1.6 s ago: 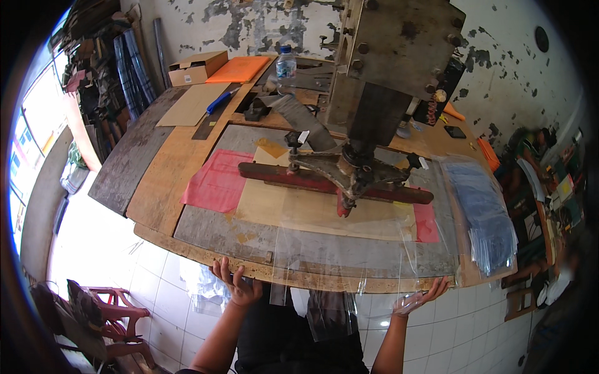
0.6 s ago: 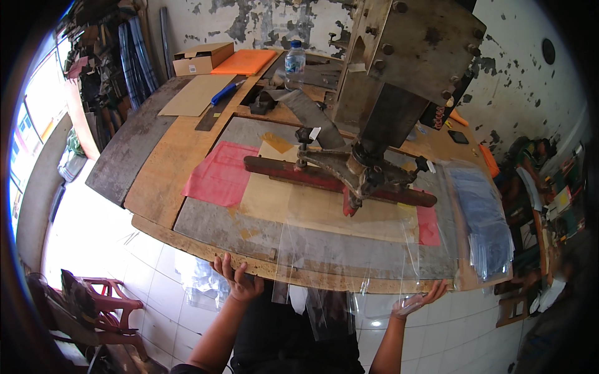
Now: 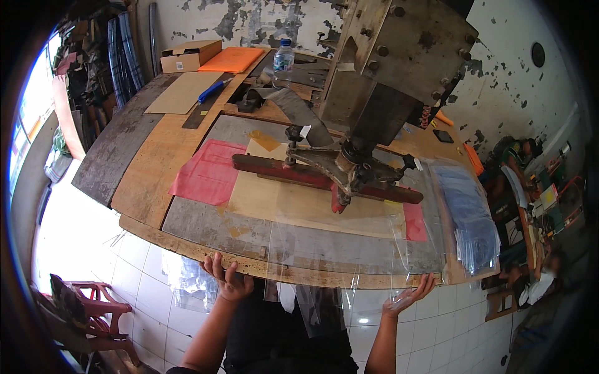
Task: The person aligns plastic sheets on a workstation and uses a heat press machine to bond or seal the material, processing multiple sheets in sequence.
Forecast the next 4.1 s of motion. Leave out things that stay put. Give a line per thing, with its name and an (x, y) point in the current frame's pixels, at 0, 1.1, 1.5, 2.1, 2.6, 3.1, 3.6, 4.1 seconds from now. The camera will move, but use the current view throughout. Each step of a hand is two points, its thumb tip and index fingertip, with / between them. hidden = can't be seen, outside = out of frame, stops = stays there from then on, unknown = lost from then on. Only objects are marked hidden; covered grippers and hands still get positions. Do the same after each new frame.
clear plastic sheet: (335, 256) (338, 253) (338, 265) (333, 268) (328, 267) (338, 273) (331, 264) (330, 247)
left hand: (243, 272)/(233, 263) (247, 271)/(234, 259) (235, 271)/(225, 253) (272, 230)/(269, 233) (256, 225)/(259, 223) (229, 233)/(242, 228) (268, 219)/(262, 212) (278, 201)/(278, 194)
right hand: (411, 291)/(426, 274) (400, 215)/(397, 223) (407, 244)/(405, 247) (405, 256)/(403, 254) (397, 252)/(397, 237) (435, 260)/(431, 255) (398, 234)/(399, 230) (382, 215)/(382, 209)

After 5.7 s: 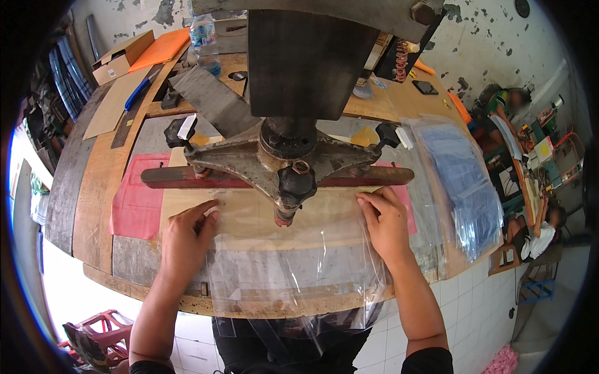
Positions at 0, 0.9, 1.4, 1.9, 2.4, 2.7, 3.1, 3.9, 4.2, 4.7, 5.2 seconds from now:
clear plastic sheet: (295, 257) (293, 259) (294, 261) (292, 261) (291, 258) (292, 257) (292, 259) (293, 269) stops
left hand: (215, 218)/(214, 204) (216, 222)/(218, 207) (214, 223)/(217, 208) (220, 223)/(219, 208) (220, 224)/(219, 213) (220, 225)/(219, 215) (219, 225)/(218, 214) (214, 270)/(210, 251) (217, 282)/(208, 262) unknown
right hand: (363, 202)/(361, 195) (357, 213)/(356, 204) (357, 211)/(356, 202) (360, 210)/(358, 202) (360, 208)/(358, 199) (361, 208)/(359, 199) (361, 207)/(360, 198) (376, 252)/(377, 232) (384, 257)/(390, 239) (382, 260)/(389, 241) unknown

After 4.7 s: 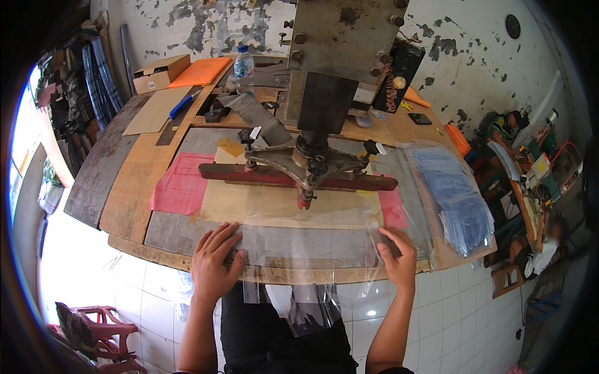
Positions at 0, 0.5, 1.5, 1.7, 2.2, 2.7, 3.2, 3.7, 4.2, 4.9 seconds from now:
clear plastic sheet: (309, 251) (308, 251) (306, 251) (306, 250) (307, 251) (310, 253) (321, 277) (316, 283) (304, 285) (302, 288)

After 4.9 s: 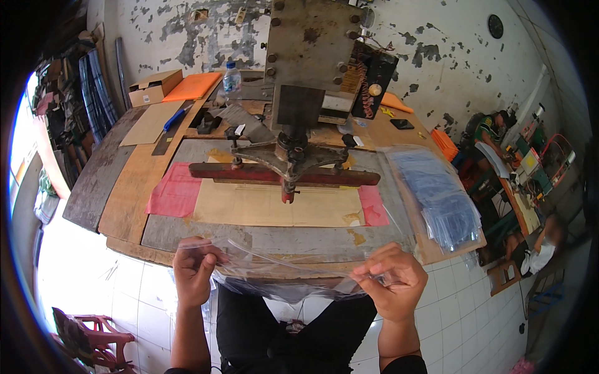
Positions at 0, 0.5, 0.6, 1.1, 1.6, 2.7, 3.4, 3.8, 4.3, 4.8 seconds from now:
clear plastic sheet: (285, 273) (293, 270) (293, 271) (294, 261) stops
left hand: (212, 255)/(205, 244) (223, 248)/(235, 259) (224, 247)/(237, 259) (238, 230)/(243, 229) (242, 240)/(234, 225) (244, 248)/(249, 245) (246, 246)/(247, 249) (245, 248)/(246, 248) (247, 244)/(246, 251) (243, 247)/(248, 247)
right hand: (357, 275)/(369, 268) (369, 248)/(381, 233) (369, 246)/(380, 233) (357, 238)/(360, 229) (361, 240)/(366, 232) (360, 241)/(364, 234) stops

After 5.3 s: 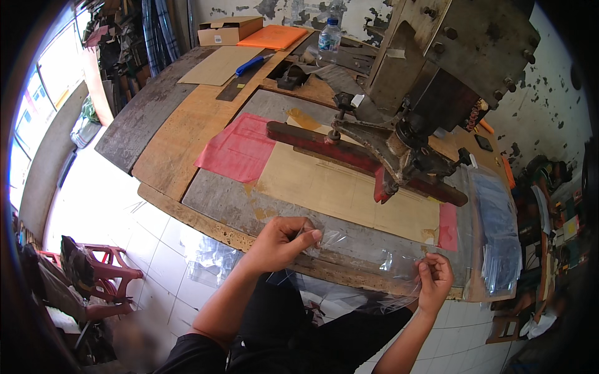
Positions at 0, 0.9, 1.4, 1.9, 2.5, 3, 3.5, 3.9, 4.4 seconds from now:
left hand: (316, 236)/(313, 244) (310, 240)/(309, 245) (311, 239)/(314, 242) (306, 243)/(307, 245) (310, 233)/(310, 241) (314, 231)/(323, 222) (296, 217)/(308, 207) (295, 211)/(304, 211) (298, 217)/(305, 212)

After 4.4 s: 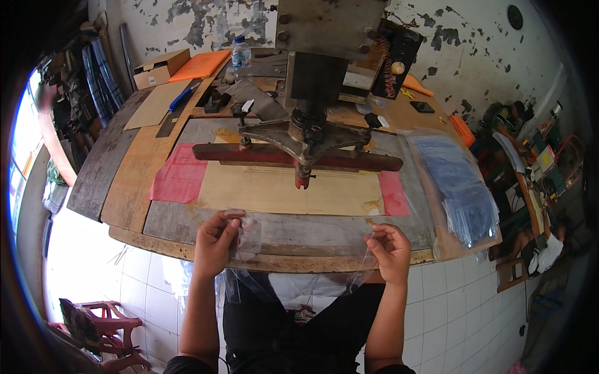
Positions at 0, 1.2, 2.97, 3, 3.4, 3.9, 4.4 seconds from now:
clear plastic sheet: (301, 261) (303, 264) (315, 334) (316, 331) (308, 311) (320, 304) (310, 299)
left hand: (235, 221)/(242, 215) (241, 222)/(245, 210) (236, 355)/(237, 347) (241, 354)/(241, 345) (261, 316)/(264, 319) (303, 302)/(311, 307) (322, 315)/(334, 312)
right hand: (368, 240)/(373, 227) (370, 238)/(369, 231) (428, 323)/(437, 319) (426, 317)/(434, 313) (405, 282)/(408, 280) (343, 313)/(344, 313) (320, 328)/(333, 297)

